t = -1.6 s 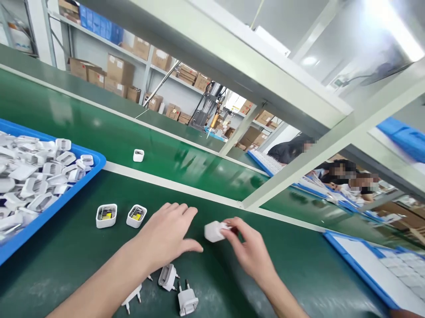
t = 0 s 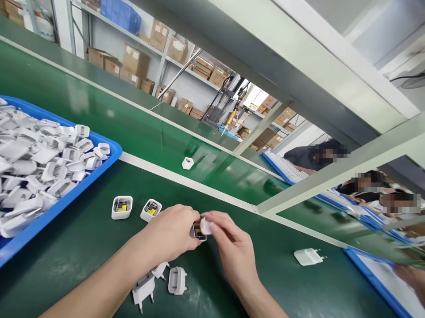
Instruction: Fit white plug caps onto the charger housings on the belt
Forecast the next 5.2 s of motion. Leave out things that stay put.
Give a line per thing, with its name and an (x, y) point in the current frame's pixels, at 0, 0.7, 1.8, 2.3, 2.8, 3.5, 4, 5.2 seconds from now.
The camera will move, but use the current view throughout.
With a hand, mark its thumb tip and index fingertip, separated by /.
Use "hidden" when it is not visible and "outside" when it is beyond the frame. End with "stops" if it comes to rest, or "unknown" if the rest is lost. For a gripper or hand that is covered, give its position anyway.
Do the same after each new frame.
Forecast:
white charger housing: (198, 231) (197, 234) (295, 247) hidden hidden (287, 239) stops
white charger housing: (188, 163) (188, 163) (188, 163) (175, 180) (155, 206) (173, 209) (180, 227) (173, 230)
white two-pin plug cap: (207, 226) (203, 230) (306, 245) hidden hidden hidden (296, 240) (296, 240)
white two-pin plug cap: (177, 281) (177, 281) (177, 281) (177, 281) (177, 281) (191, 215) (192, 210) (181, 224)
left hand: (196, 238)/(196, 234) (195, 236)/(196, 233) (184, 213)/(187, 203) (168, 213)/(156, 199) (168, 190)/(151, 182) (171, 214)/(170, 200) (182, 231)/(178, 219) (181, 230)/(174, 224)
right hand: (212, 223)/(205, 219) (201, 228)/(199, 227) (311, 239)/(314, 242) unknown

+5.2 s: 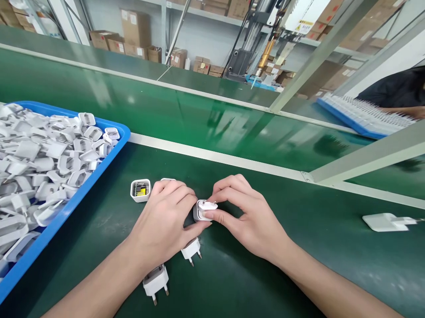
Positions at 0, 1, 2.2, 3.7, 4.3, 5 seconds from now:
white charger housing: (167, 181) (167, 181) (176, 192) (196, 211) (197, 213) (201, 213)
white charger housing: (201, 212) (210, 217) (390, 226) (390, 226) hidden hidden
white two-pin plug cap: (207, 208) (213, 209) (410, 226) (410, 226) hidden hidden
white two-pin plug cap: (191, 248) (191, 248) (191, 248) (200, 209) (199, 209) (205, 208)
left hand: (207, 214)/(198, 208) (207, 210)/(198, 210) (175, 198)/(171, 190) (195, 212)/(189, 208) (196, 213)/(187, 209) (197, 210)/(186, 210)
right hand: (205, 209)/(210, 208) (207, 206)/(210, 208) (199, 255)/(198, 226) (195, 206)/(191, 206) (197, 201)/(194, 207) (192, 210)/(196, 209)

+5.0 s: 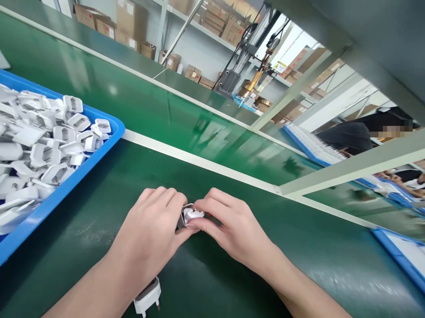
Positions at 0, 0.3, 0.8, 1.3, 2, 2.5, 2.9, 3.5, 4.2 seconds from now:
white charger housing: (187, 217) (186, 217) (185, 211) (184, 195) (305, 223) stops
white charger housing: hidden hidden hidden hidden (162, 202) (171, 204) (180, 224) (185, 236) (187, 238)
white two-pin plug cap: (193, 214) (193, 214) (189, 210) (187, 194) (317, 222) stops
white two-pin plug cap: (147, 297) (147, 297) (147, 297) (147, 297) (147, 297) (199, 214) (192, 226) (194, 228) (192, 234)
left hand: (193, 216)/(183, 217) (190, 219)/(184, 217) (190, 220)/(181, 218) (191, 230)/(186, 209) (169, 210)/(161, 199) (176, 217)/(175, 195) (190, 228)/(184, 220) (193, 246)/(169, 244) (195, 245)/(174, 246)
right hand: (191, 217)/(194, 217) (195, 213)/(192, 217) (193, 211)/(194, 221) (199, 215)/(204, 214) outside/(192, 280) (196, 235)/(184, 218) (202, 228)/(185, 228) (199, 232)/(194, 232) (219, 240)/(204, 251)

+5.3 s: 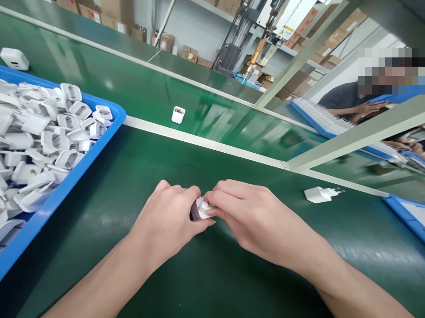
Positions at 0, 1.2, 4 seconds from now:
white charger housing: (199, 210) (206, 219) hidden
white charger housing: (15, 58) (15, 58) (187, 161)
left hand: (210, 213)/(189, 218) (201, 210)/(189, 218) (193, 161)/(187, 161)
right hand: (222, 204)/(215, 219) (224, 203)/(214, 221) (184, 173)/(182, 157)

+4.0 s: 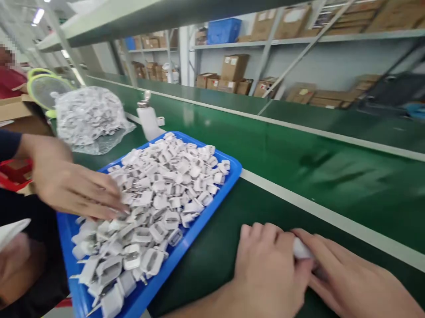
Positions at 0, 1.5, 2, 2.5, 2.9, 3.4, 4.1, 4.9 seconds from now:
white charger housing: (303, 251) hidden hidden hidden outside outside outside outside
white two-pin plug cap: hidden hidden hidden hidden (395, 290) outside outside outside

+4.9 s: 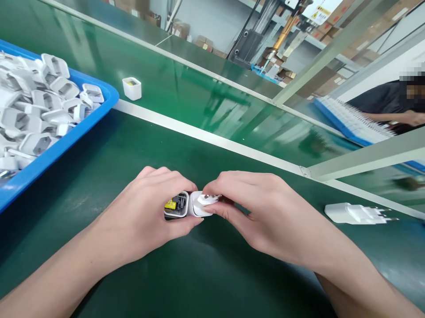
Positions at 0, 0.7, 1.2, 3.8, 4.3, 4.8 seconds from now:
white charger housing: (176, 206) (175, 204) (179, 202) hidden hidden (157, 177)
white charger housing: (199, 205) (196, 209) (359, 228) hidden hidden hidden
white charger housing: (132, 87) (132, 87) (132, 87) hidden hidden (180, 170)
left hand: (199, 216)/(195, 204) (204, 222)/(195, 204) (198, 235)/(193, 189) unknown
right hand: (211, 201)/(206, 206) (213, 198)/(215, 209) (308, 163)/(311, 149) outside unknown

